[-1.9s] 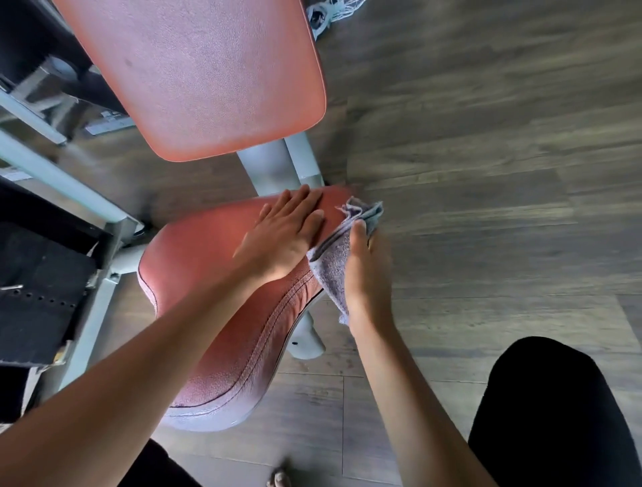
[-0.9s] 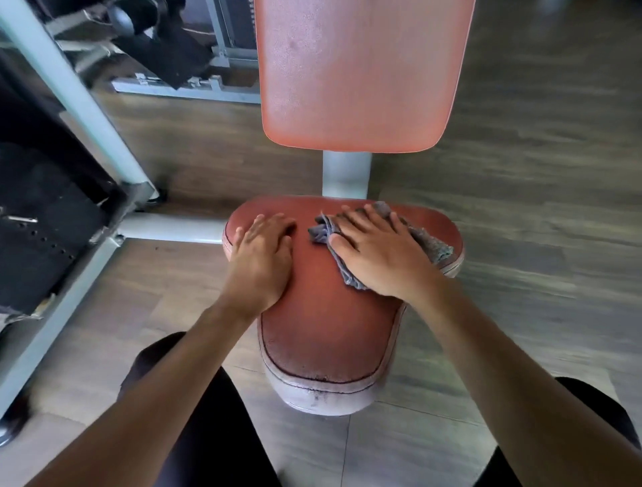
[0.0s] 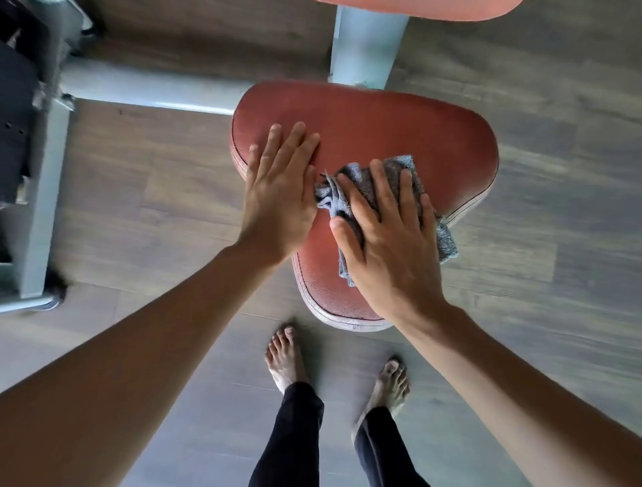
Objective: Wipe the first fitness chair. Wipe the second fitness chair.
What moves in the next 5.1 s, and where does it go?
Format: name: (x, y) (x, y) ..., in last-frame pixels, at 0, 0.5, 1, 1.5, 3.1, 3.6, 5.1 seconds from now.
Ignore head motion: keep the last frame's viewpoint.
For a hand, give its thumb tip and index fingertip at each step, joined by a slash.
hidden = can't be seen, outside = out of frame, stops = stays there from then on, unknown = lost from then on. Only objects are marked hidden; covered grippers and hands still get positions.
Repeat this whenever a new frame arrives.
grey cleaning cloth: (383, 216) (384, 208) (378, 247) hidden hidden hidden hidden
left hand: (307, 164)/(310, 135) (305, 172)/(309, 142) (294, 221)/(313, 189) unknown
right hand: (339, 216)/(348, 176) (354, 201)/(361, 171) (374, 251)/(372, 212) unknown

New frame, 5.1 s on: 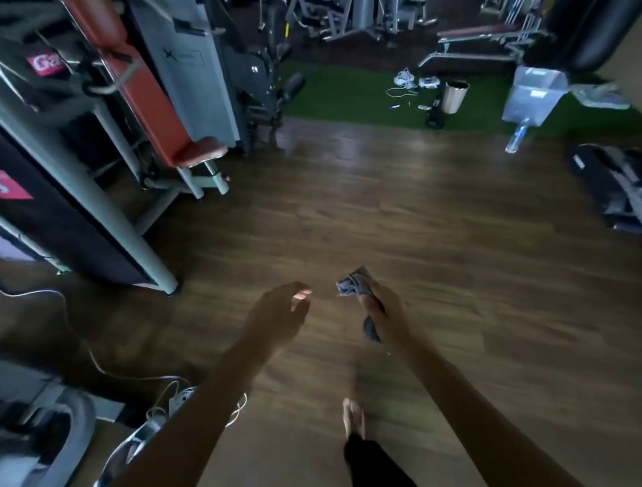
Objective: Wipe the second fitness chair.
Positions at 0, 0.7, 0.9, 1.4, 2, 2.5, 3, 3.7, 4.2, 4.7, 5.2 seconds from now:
grey cleaning cloth: (362, 294) (302, 112) (286, 90) (241, 78) (217, 134) (216, 145) (218, 145) (213, 145) stops
left hand: (305, 302)/(310, 295) (280, 125)/(282, 124) (269, 94)/(271, 98) (230, 87)/(231, 87) (202, 142)/(202, 141) (195, 154)/(186, 156) (195, 154)/(186, 156) (195, 151)/(187, 154) (197, 150)/(188, 154) (197, 150)/(187, 154) (197, 149)/(189, 148)
right hand: (363, 297)/(356, 280) (303, 110)/(299, 112) (287, 88)/(283, 90) (243, 76)/(237, 77) (217, 134)/(213, 134) (216, 147)/(212, 148) (218, 146)/(215, 148) (213, 147)/(210, 147) stops

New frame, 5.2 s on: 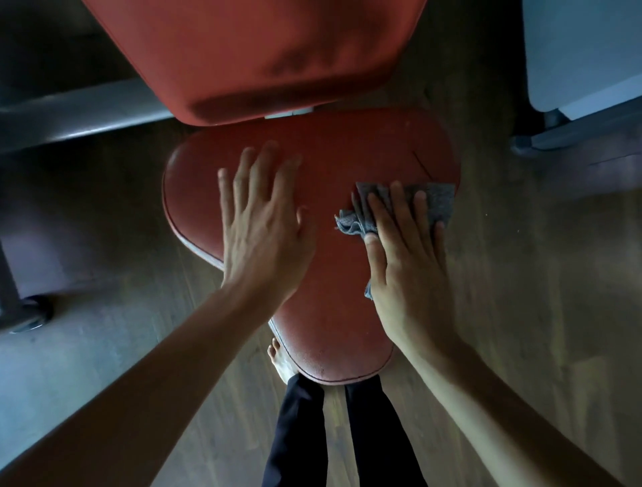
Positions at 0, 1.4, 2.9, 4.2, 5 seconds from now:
grey cleaning cloth: (399, 219) (418, 176) (274, 250) (280, 262) (245, 215)
left hand: (302, 207)/(291, 152) (342, 202)/(325, 153) (299, 246)/(257, 206) (310, 257)/(263, 221) (275, 212)/(245, 165)
right hand: (371, 237)/(380, 196) (385, 179)/(387, 139) (354, 154)/(365, 108) (343, 153)/(367, 107) (344, 151)/(367, 107)

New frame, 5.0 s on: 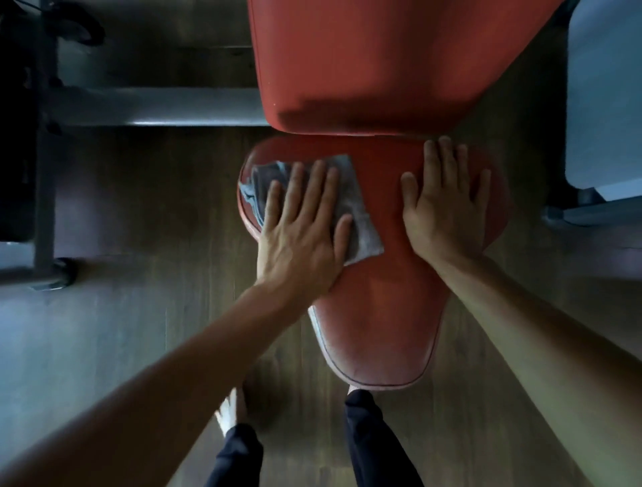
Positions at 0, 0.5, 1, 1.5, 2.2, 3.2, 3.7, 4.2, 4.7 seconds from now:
grey cleaning cloth: (311, 209) (299, 189) (302, 185) (270, 171) (261, 197) (264, 169) (288, 268) (317, 299) (331, 350)
left hand: (340, 211)/(322, 166) (327, 198)/(317, 150) (325, 195)/(321, 150) (260, 165)/(265, 129) (247, 202)/(257, 175) (246, 159)/(273, 164) (293, 274)/(249, 248) (319, 302)/(278, 268) (328, 348)/(285, 304)
right hand: (411, 173)/(437, 140) (375, 191)/(390, 156) (375, 181)/(386, 149) (336, 173)/(363, 158) (336, 178)/(368, 153) (330, 212)/(347, 177) (367, 276)/(365, 243) (363, 270)/(352, 242) (368, 262)/(355, 235)

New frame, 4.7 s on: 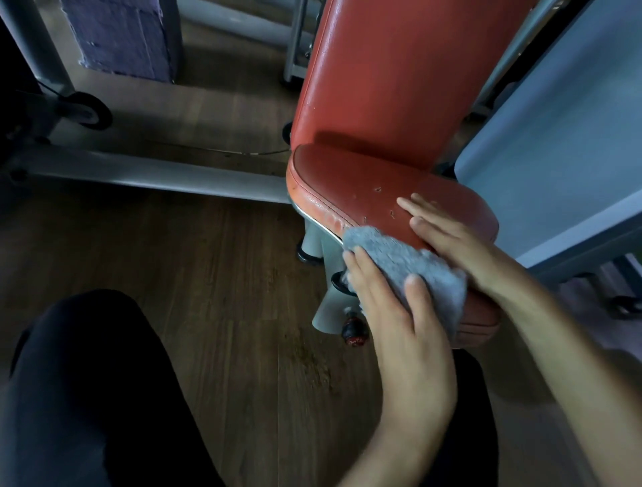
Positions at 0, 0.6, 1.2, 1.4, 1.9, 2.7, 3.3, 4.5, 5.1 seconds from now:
grey cleaning cloth: (406, 275) (381, 245) (371, 232) (392, 229) (412, 257) (441, 305) (420, 305) (410, 311) (443, 318)
left hand: (404, 269)/(347, 237) (383, 238)/(332, 216) (410, 222)/(383, 185) (433, 227)/(418, 191) (375, 178)/(371, 170) (422, 215)/(431, 202) stops
right hand: (409, 219)/(395, 196) (401, 207)/(389, 186) (427, 193)/(413, 187) (455, 188)/(438, 183) (383, 219)/(406, 193) (455, 303)/(506, 349) (403, 288)/(467, 351) (386, 290)/(459, 337) (460, 292)/(498, 307)

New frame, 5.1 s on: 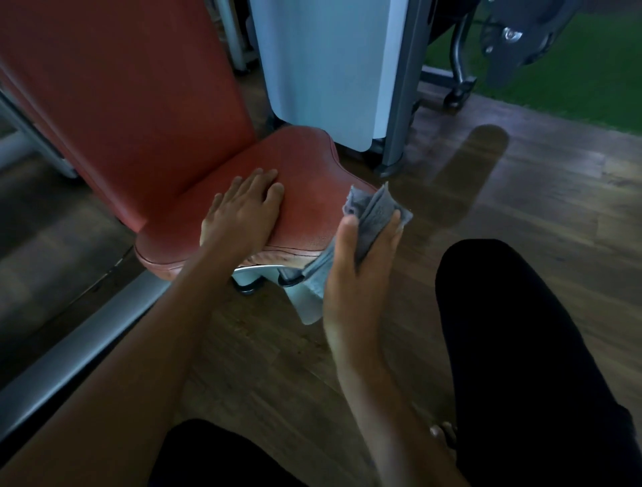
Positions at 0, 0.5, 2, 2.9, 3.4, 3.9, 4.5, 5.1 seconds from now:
grey cleaning cloth: (359, 235) (366, 202) (335, 166) (339, 179) (335, 150) (326, 138) (324, 135) (318, 130)
left hand: (277, 184)/(275, 168) (317, 158)/(307, 148) (304, 159)/(293, 142) (303, 153)/(294, 147) (299, 131)/(289, 124) (308, 126)/(295, 125) (306, 127)/(295, 124) (302, 130)/(293, 124)
right hand: (348, 211)/(380, 192) (356, 181)/(349, 183) (330, 158)/(333, 151) (337, 176)/(335, 163) (338, 143)/(336, 141) (335, 128)/(315, 137) (328, 128)/(313, 133) (317, 122)/(305, 131)

